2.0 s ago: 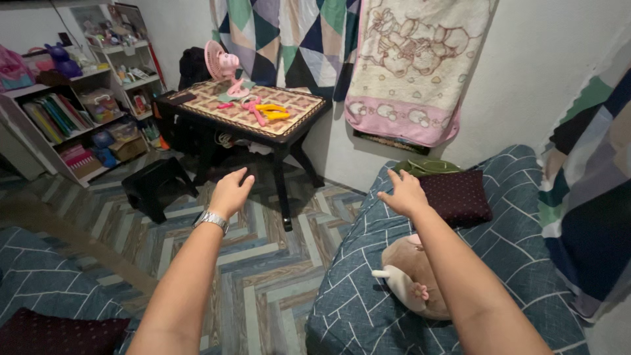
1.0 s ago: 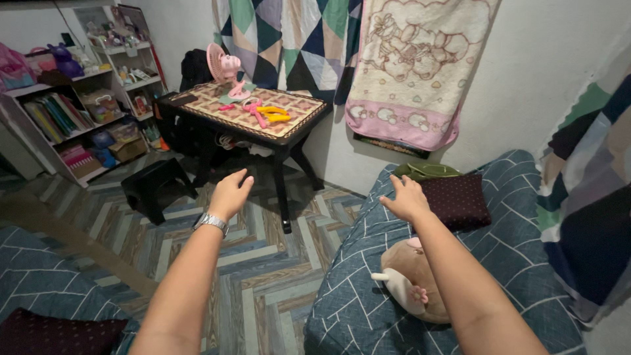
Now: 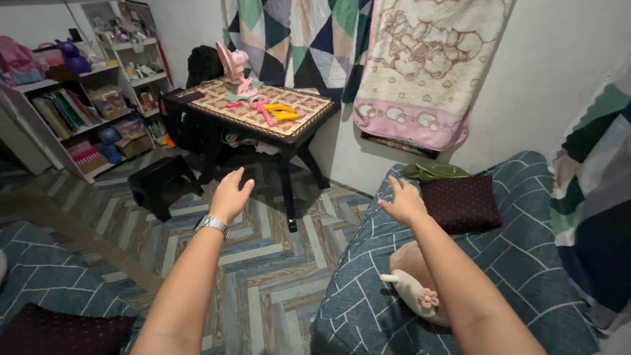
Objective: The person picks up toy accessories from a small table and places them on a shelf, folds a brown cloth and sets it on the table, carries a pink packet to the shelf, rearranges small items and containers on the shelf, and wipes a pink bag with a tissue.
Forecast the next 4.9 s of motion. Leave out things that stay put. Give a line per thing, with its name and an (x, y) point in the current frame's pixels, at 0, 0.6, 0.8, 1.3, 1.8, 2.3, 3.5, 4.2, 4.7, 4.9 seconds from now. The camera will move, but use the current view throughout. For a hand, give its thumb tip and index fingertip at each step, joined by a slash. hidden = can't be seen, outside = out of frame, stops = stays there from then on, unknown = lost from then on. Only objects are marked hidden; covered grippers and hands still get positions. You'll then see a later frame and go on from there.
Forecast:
left hand: (251, 182)/(241, 168) (224, 186)/(214, 172) (219, 187)/(209, 174) (238, 172)/(233, 170) (252, 141)/(248, 141) (230, 134)/(228, 136) (241, 100)/(240, 103) (243, 89)/(244, 92) (246, 91)/(248, 94) (253, 94)/(256, 97)
right hand: (380, 203)/(391, 176) (347, 202)/(361, 175) (338, 200)/(350, 177) (335, 186)/(346, 167) (335, 153)/(342, 139) (308, 140)/(315, 127) (299, 108)/(306, 101) (289, 100)/(299, 99) (286, 103)/(296, 106) (290, 110)/(299, 113)

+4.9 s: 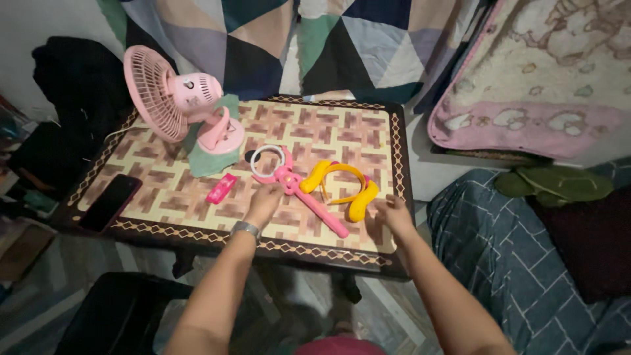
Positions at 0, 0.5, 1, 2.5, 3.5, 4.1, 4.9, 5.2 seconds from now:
yellow headband with pigtails: (341, 185) (339, 186) (343, 186) (243, 199) (215, 211) (23, 328) outside outside
pink toy wand with white ring: (290, 183) (290, 183) (290, 183) (295, 186) (267, 171) (126, 231) outside outside
left hand: (283, 188)/(286, 187) (313, 192)/(309, 185) (314, 191)/(310, 188) (231, 220)/(235, 223) (202, 234)/(209, 238) outside outside outside
right hand: (377, 203)/(384, 195) (362, 195)/(356, 201) (354, 200)/(351, 202) (314, 218)/(321, 202) (302, 211)/(303, 196) (149, 290)/(158, 265) outside/(14, 276) outside

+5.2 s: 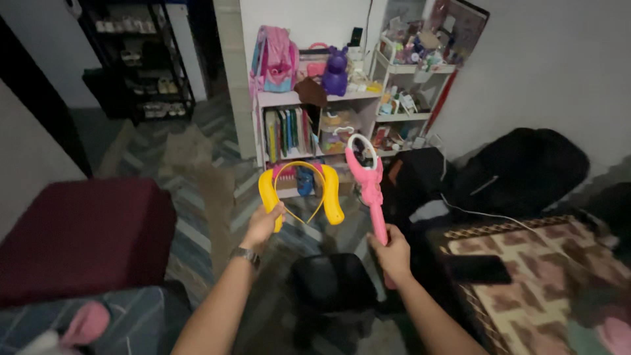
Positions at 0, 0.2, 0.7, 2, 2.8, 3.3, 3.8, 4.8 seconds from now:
yellow headband with pigtails: (300, 190) (279, 176) (260, 147) (329, 124) (353, 128) (350, 135) (346, 122) (339, 123)
pink toy wand with white ring: (372, 192) (343, 179) (310, 159) (358, 106) (379, 110) (379, 119) (365, 110) (358, 104)
left hand: (281, 205)/(283, 209) (260, 187)/(262, 191) (243, 153)/(245, 158) (316, 123)/(316, 127) (340, 129)/(341, 134) (341, 137)/(341, 139) (339, 124)/(336, 123) (330, 120)/(331, 123)
right hand: (369, 236)/(379, 228) (340, 219)/(350, 213) (306, 194)/(316, 189) (345, 128)/(352, 137) (372, 130)/(379, 135) (381, 137)/(388, 139) (367, 126)/(373, 126) (359, 116)/(365, 116)

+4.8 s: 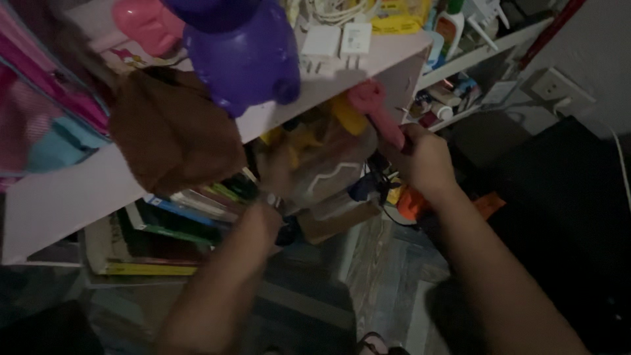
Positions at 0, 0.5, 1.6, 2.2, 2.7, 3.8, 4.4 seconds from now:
pink toy wand with white ring: (369, 99) (362, 101) (321, 116) (315, 142) hidden (379, 229) (379, 229)
brown cloth: (175, 130) (175, 130) (175, 130) (175, 130) (175, 130) (231, 197) (244, 220)
left hand: (282, 137)/(287, 135) (261, 115)/(266, 110) (300, 124)/(302, 119) (306, 129)/(305, 124) (353, 156)/(353, 143) (270, 255)/(233, 184) (206, 223)/(195, 221)
right hand: (381, 146)/(398, 134) (373, 154)/(382, 132) (316, 128)/(324, 112) (317, 122)/(320, 108) (386, 138)/(401, 107) outside outside/(558, 273)

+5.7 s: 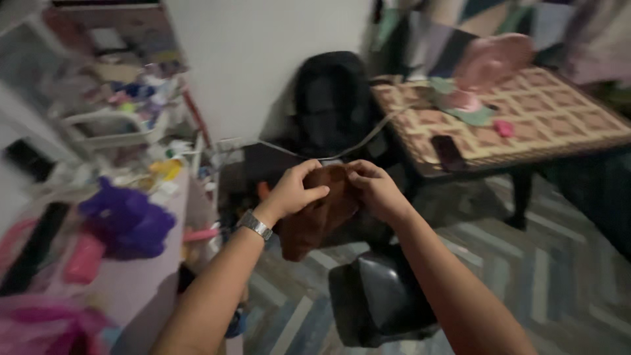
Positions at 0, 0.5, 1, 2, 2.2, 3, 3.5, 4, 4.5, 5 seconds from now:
brown cloth: (320, 212) (608, 254) outside outside outside outside outside (569, 90) (579, 73) (575, 68)
left hand: (327, 189)/(323, 173) (522, 223)/(507, 214) (584, 226)/(582, 224) (599, 125)/(593, 125) (590, 115)/(576, 110) (556, 86)/(554, 75) (543, 42)/(535, 49) (516, 103)/(500, 103) (511, 93)/(500, 96) (528, 88)/(516, 88)
right hand: (350, 173)/(345, 169) (584, 193)/(571, 190) outside outside outside outside outside (567, 110)/(566, 111) (574, 90)/(572, 93) (548, 102)/(541, 97)

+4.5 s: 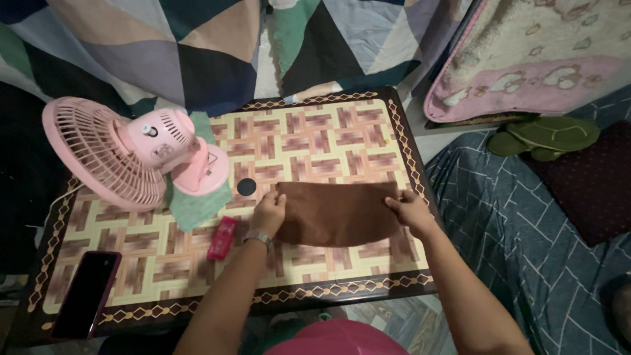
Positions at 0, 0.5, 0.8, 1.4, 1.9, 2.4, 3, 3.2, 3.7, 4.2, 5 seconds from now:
brown cloth: (336, 213) (316, 211) (336, 211) (349, 208) (349, 208) (349, 208) (349, 208) (349, 208) (349, 208) (349, 208) hidden
small pink packet: (222, 239) (222, 239) (222, 239) (222, 239) (222, 239) (222, 239) (227, 224) (238, 220) (300, 164) (224, 217) outside
tiny yellow piece: (385, 143) (385, 143) (385, 143) (385, 143) hidden hidden (333, 160) (330, 166) hidden hidden hidden
left hand: (283, 194)/(276, 190) (291, 200)/(286, 189) (334, 200)/(329, 184) (340, 206)/(340, 198) (289, 210)/(287, 202) (258, 209)/(252, 200) (237, 227)/(219, 225) (250, 217)/(235, 226) (304, 171)/(294, 156) (230, 249)/(206, 221) outside
right hand: (387, 199)/(389, 198) (338, 215)/(340, 200) (351, 212)/(346, 200) (378, 178)/(376, 172) (383, 149)/(385, 142) (361, 129)/(358, 126) (341, 136)/(317, 138) (333, 140)/(313, 145) (308, 153)/(300, 153) (234, 206)/(226, 198) outside

